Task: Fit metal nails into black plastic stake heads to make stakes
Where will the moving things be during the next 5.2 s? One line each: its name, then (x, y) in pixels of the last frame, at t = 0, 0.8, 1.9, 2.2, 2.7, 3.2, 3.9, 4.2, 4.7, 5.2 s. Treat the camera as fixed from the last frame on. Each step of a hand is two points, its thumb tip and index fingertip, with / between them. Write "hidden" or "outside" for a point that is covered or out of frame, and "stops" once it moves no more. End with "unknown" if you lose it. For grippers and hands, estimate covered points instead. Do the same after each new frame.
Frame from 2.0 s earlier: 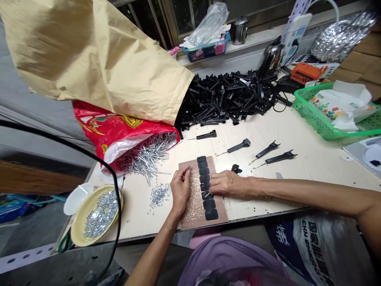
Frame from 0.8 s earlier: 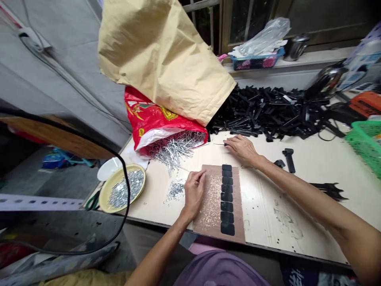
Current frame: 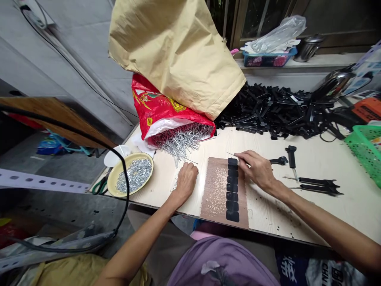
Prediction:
black plastic stake with nail: (245, 161) (233, 177) (245, 180) (244, 181) (245, 182) (245, 182) (244, 184) (254, 176) (264, 186) (275, 162)
left hand: (197, 172)/(199, 175) (208, 170)/(207, 169) (213, 173)/(212, 171) (214, 173)/(212, 171) (214, 174)/(212, 171) (215, 174)/(215, 173) (215, 175)/(214, 174) (218, 177)/(217, 168) stops
right hand: (241, 160)/(234, 155) (219, 175)/(215, 172) (224, 176)/(223, 177) (223, 176)/(223, 175) (223, 176)/(222, 175) (223, 178)/(223, 175) (223, 180)/(220, 177) (234, 173)/(231, 171) (242, 187)/(238, 190) (247, 171)/(240, 174)

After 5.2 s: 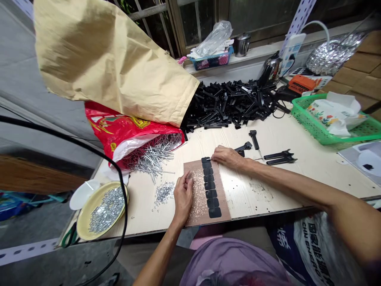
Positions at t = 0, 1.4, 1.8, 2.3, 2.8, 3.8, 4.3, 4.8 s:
black plastic stake with nail: (237, 153) (264, 148) stops
bunch of black plastic stake heads: hidden (207, 128) (205, 137) (187, 147) (180, 148) (173, 156) stops
left hand: (193, 180)/(191, 172) (190, 183)/(191, 176) (195, 159)/(198, 156) (185, 141)/(191, 138) (184, 142)/(187, 139) (177, 149)/(176, 148) stops
right hand: (214, 170)/(212, 173) (211, 130)/(209, 128) (209, 140)/(206, 136) (195, 143)/(193, 143) (187, 146)/(187, 147) (182, 135)/(183, 128) (183, 132)/(185, 133) (192, 137)/(190, 135)

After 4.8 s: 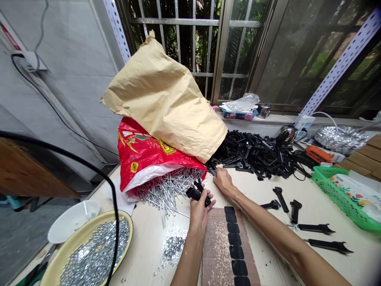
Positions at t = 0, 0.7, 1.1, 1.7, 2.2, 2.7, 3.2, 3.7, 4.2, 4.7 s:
bunch of black plastic stake heads: (198, 194) (186, 226) (154, 238) (155, 236) (168, 230) (156, 235) (158, 231) (175, 229) (160, 236) (158, 229)
left hand: (207, 189)/(203, 186) (206, 226)/(196, 210) (173, 235)/(166, 223) (170, 238)/(168, 228) (177, 236)/(173, 231) (170, 238)/(170, 229) (170, 236)/(169, 229) (178, 238)/(173, 236) (172, 237)/(168, 229) (168, 235)/(168, 227)
right hand: (217, 176)/(215, 173) (204, 234)/(192, 219) (180, 238)/(173, 218) (196, 206)/(194, 204) (199, 209)/(196, 210) (182, 198)/(181, 192) (189, 190)/(188, 193) (183, 215)/(183, 214) (176, 197)/(177, 193) (194, 191)/(194, 193)

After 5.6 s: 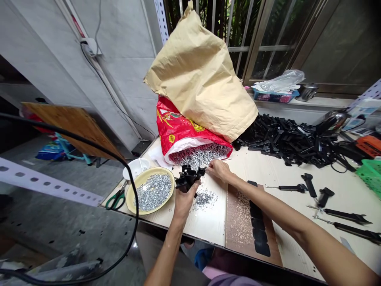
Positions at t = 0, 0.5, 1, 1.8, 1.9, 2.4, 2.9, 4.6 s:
bunch of black plastic stake heads: (189, 178) (204, 179) (209, 179) (195, 175) (191, 175) (203, 171) (215, 173) (237, 158)
left hand: (199, 183)/(198, 179) (207, 185)/(204, 182) (211, 186)/(209, 180) (205, 178)/(204, 176) (203, 176)/(202, 176) (208, 176)/(203, 172) (222, 180)/(218, 176) (253, 166)/(245, 158)
right hand: (208, 169)/(211, 171) (223, 158)/(221, 157) (221, 160)/(220, 162) (218, 165)/(218, 166) (223, 161)/(221, 162) (231, 160)/(227, 154) (226, 166)/(219, 150) (261, 157)/(251, 143)

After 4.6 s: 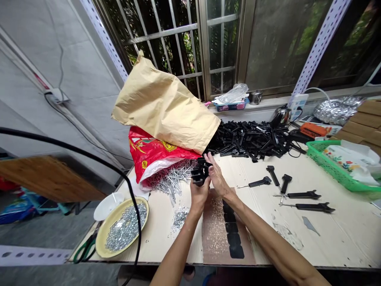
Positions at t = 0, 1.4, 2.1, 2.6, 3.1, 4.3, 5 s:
bunch of black plastic stake heads: (201, 171) (217, 172) stops
black plastic stake with nail: hidden hidden (280, 187) (200, 233) (212, 226) (225, 221) (238, 211)
left hand: (211, 176)/(206, 170) (231, 219)/(235, 195) (169, 233)/(172, 229) (171, 233)/(174, 233) (191, 217)/(193, 214) (200, 212)/(201, 209) (209, 209)/(208, 202)
right hand: (210, 168)/(205, 156) (225, 183)/(222, 188) (269, 182)/(267, 178) (202, 222)/(197, 217) (202, 218)/(200, 216) (210, 215)/(209, 213) (223, 206)/(219, 204)

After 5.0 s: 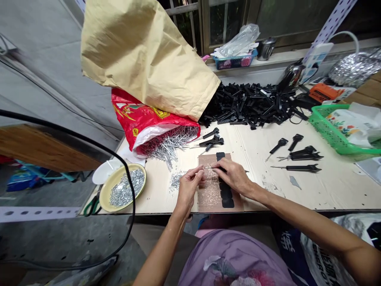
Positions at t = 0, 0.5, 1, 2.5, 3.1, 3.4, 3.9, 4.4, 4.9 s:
black plastic stake with nail: (232, 171) (253, 156) (252, 167) (288, 165) stops
black plastic stake with nail: hidden hidden hidden hidden (202, 138) (207, 133) (218, 160) (229, 164) (232, 165)
left hand: (202, 171)/(202, 166) (213, 171)/(210, 162) (213, 170)/(209, 163) (212, 170)/(210, 164) (173, 172)/(174, 169) (176, 166)/(178, 169) (191, 157)/(191, 160) (201, 159)/(200, 158) (206, 160)/(205, 161)
right hand: (217, 169)/(213, 168) (233, 167)/(230, 168) (233, 161)/(230, 168) (238, 153)/(239, 154) (200, 142)/(200, 143) (207, 131)/(204, 129) (203, 162)/(196, 159) (212, 161)/(211, 162) (215, 162)/(215, 164)

